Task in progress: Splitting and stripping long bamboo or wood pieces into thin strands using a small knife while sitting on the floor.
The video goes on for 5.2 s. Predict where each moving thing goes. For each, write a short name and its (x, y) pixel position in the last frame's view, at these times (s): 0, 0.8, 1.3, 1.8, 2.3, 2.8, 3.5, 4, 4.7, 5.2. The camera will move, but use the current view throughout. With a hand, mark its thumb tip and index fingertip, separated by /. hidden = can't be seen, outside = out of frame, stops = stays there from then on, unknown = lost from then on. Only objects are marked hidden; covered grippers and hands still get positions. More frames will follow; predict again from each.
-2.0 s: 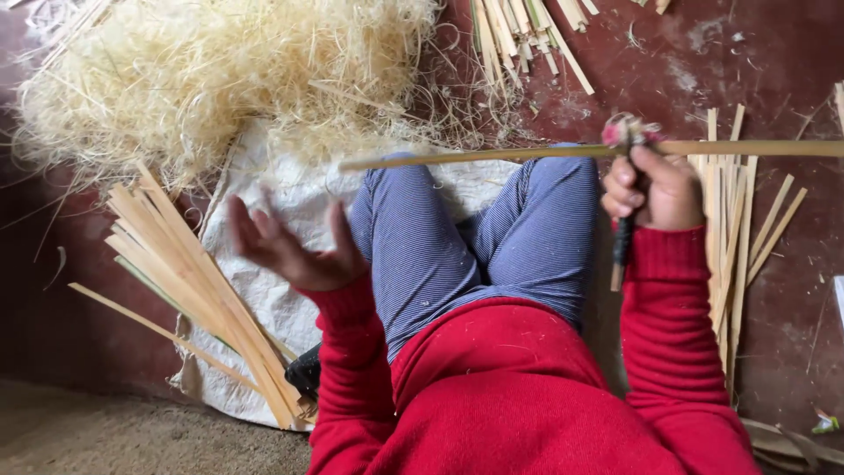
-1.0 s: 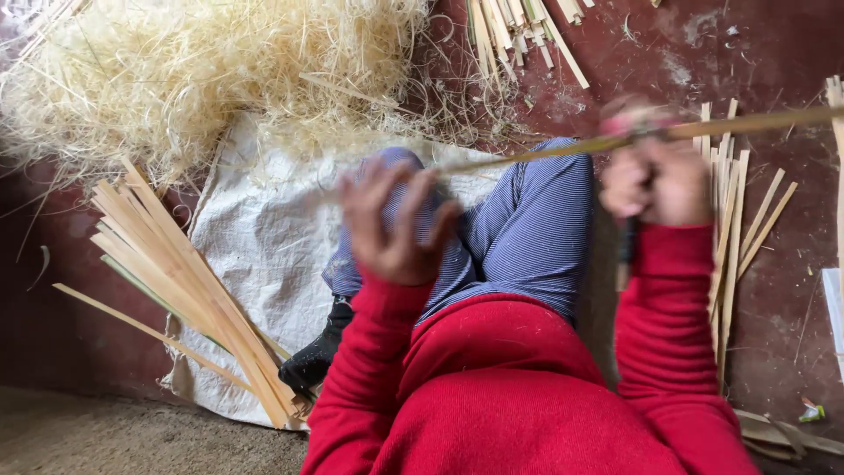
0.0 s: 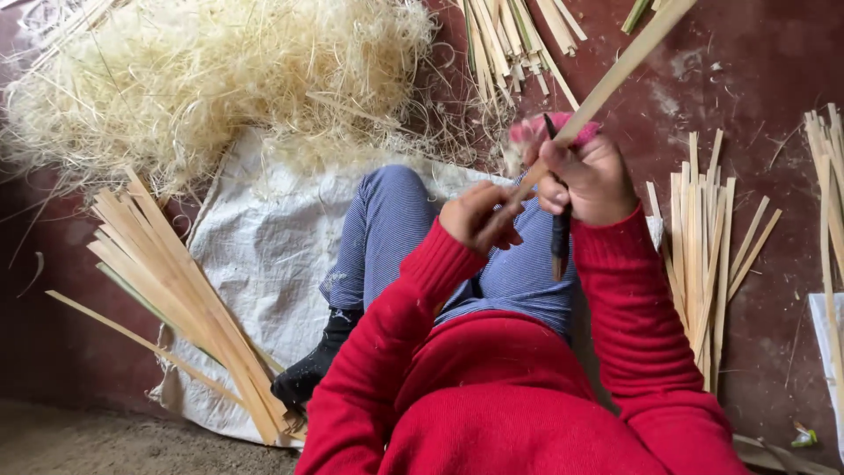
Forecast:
small knife with black wrapped handle: (559, 201) (556, 214) (548, 195) (525, 192) (517, 197) (559, 209) (544, 220) (549, 214) (579, 157) (555, 165)
long thin bamboo strip: (593, 103) (571, 89) (548, 90) (506, 84) (484, 85) (526, 99) (543, 100) (540, 103) (540, 96) (530, 89)
left hand: (522, 208)/(524, 206) (517, 175)/(521, 178) (514, 155)/(507, 170) (474, 164)/(469, 186) (461, 196)/(462, 210) (481, 188)/(491, 195) (497, 188)/(491, 205) (503, 181)/(491, 203) (493, 179)/(496, 180) (485, 173)/(489, 178)
right hand: (548, 136)/(543, 139) (531, 172)/(535, 197) (515, 148)/(522, 158) (478, 152)/(484, 155) (477, 151)/(482, 150) (522, 143)/(508, 145) (496, 176)/(513, 207) (501, 169)/(514, 183) (544, 105)/(545, 108) (509, 123)/(501, 113)

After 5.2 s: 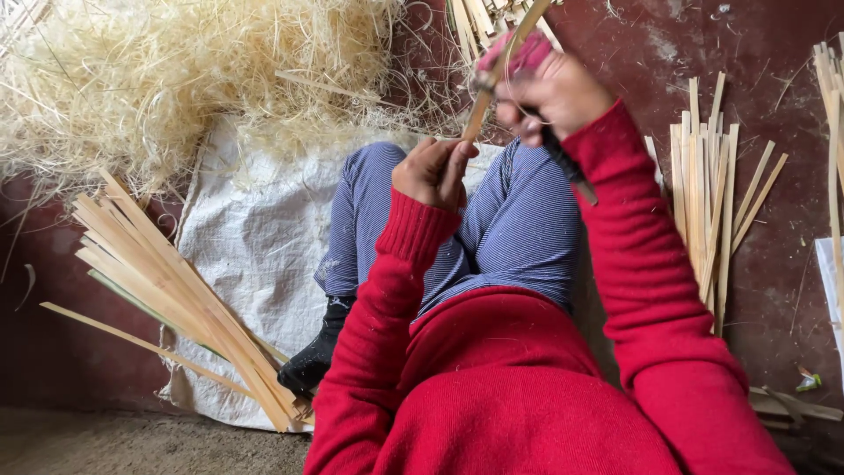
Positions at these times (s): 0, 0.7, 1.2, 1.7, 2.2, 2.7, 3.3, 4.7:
small knife with black wrapped handle: (541, 132) (681, 34) (535, 166) (640, 66) (554, 176) (588, 159) (709, 99) hidden
long thin bamboo strip: (509, 50) (497, 88) (506, 55) (530, 75) (551, 82) (587, 94) (597, 107) (493, 99)
left hand: (467, 147)/(472, 152) (430, 219)/(440, 229) (467, 151)/(477, 159) (462, 209)/(470, 215) (469, 210)/(480, 223) (480, 229)/(494, 245) (453, 258)/(463, 272) (427, 230)/(432, 232)
right hand: (489, 91)/(479, 80) outside (491, 129)/(483, 133) (608, 9)/(619, 15) (584, 144)/(542, 170) (584, 125)/(562, 109) (840, 29)/(734, 56) unknown

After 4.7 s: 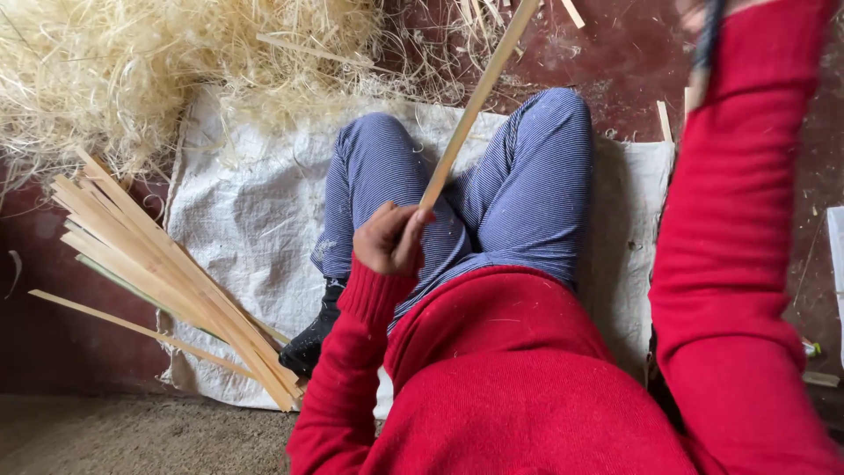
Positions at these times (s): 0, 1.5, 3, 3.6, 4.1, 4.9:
small knife with black wrapped handle: hidden (737, 56) (657, 120) (562, 174) (566, 181) (575, 150)
long thin bamboo strip: (494, 69) (462, 65) outside (592, 50) (617, 20) (618, 9)
left hand: (424, 214)/(430, 216) (393, 216)/(399, 219) (501, 134)/(498, 130) (501, 134)/(504, 120) (509, 129)/(508, 128) (509, 132)/(513, 123)

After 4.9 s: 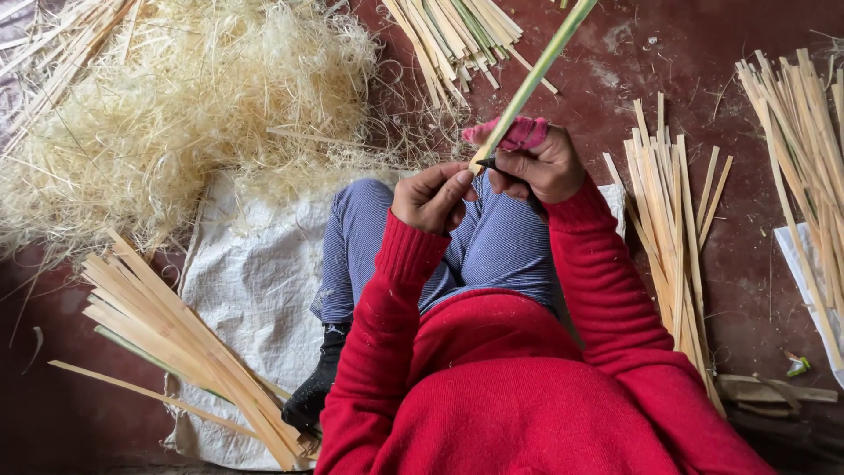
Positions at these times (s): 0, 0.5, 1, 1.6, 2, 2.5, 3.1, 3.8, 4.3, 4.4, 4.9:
small knife with black wrapped handle: (521, 182) (605, 108) (684, 59) (514, 188) (518, 180) (516, 187) (511, 195) (515, 192) (515, 188) (517, 182) (532, 152)
long thin bamboo strip: (533, 79) (569, 83) (544, 76) (481, 99) (484, 118) (477, 130) (471, 130) (474, 134) (474, 125) (474, 129) (457, 170)
left hand: (470, 175)/(473, 168) (472, 190)/(477, 185) (443, 179)/(450, 182) (458, 144)/(470, 159) (476, 150)/(473, 148) (469, 157)/(461, 173) (462, 169)/(447, 186) (473, 167)/(453, 185) (467, 160)/(463, 173) (467, 159)/(459, 177) (448, 200)/(453, 216)
right hand: (493, 155)/(471, 134) (620, 49)/(598, 29) outside (475, 141)/(474, 150) (478, 138)/(471, 128) (472, 148)/(460, 146) (469, 162)/(456, 164) (475, 157)/(463, 153) (474, 155)/(458, 146) (476, 147)/(475, 153) (501, 102)/(492, 97)

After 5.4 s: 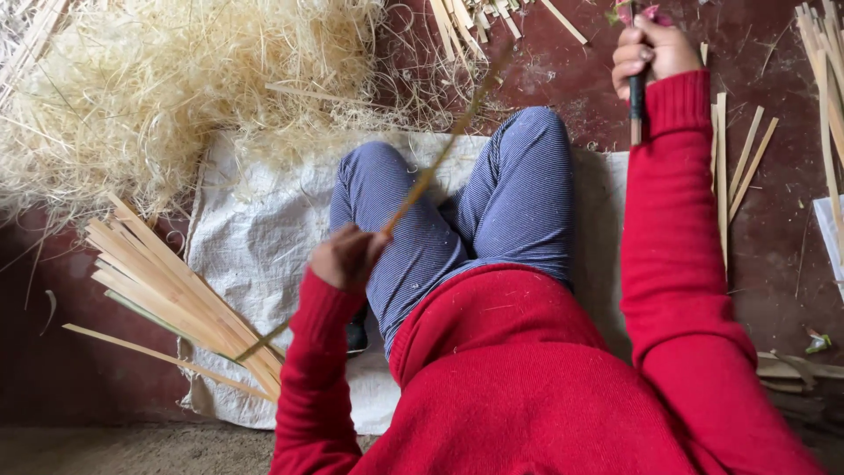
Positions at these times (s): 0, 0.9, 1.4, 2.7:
small knife with black wrapped handle: (636, 73) (591, 110) (567, 128) (542, 130)
long thin bamboo strip: (411, 198) (569, 64) (547, 92) (504, 73)
left hand: (386, 240)/(375, 258) (526, 224)/(525, 213) (505, 144)/(500, 124) (483, 131)/(484, 132)
right hand: (632, 10)/(638, 32) (593, 45)/(591, 70) (572, 66)/(577, 92) (514, 83)/(515, 85)

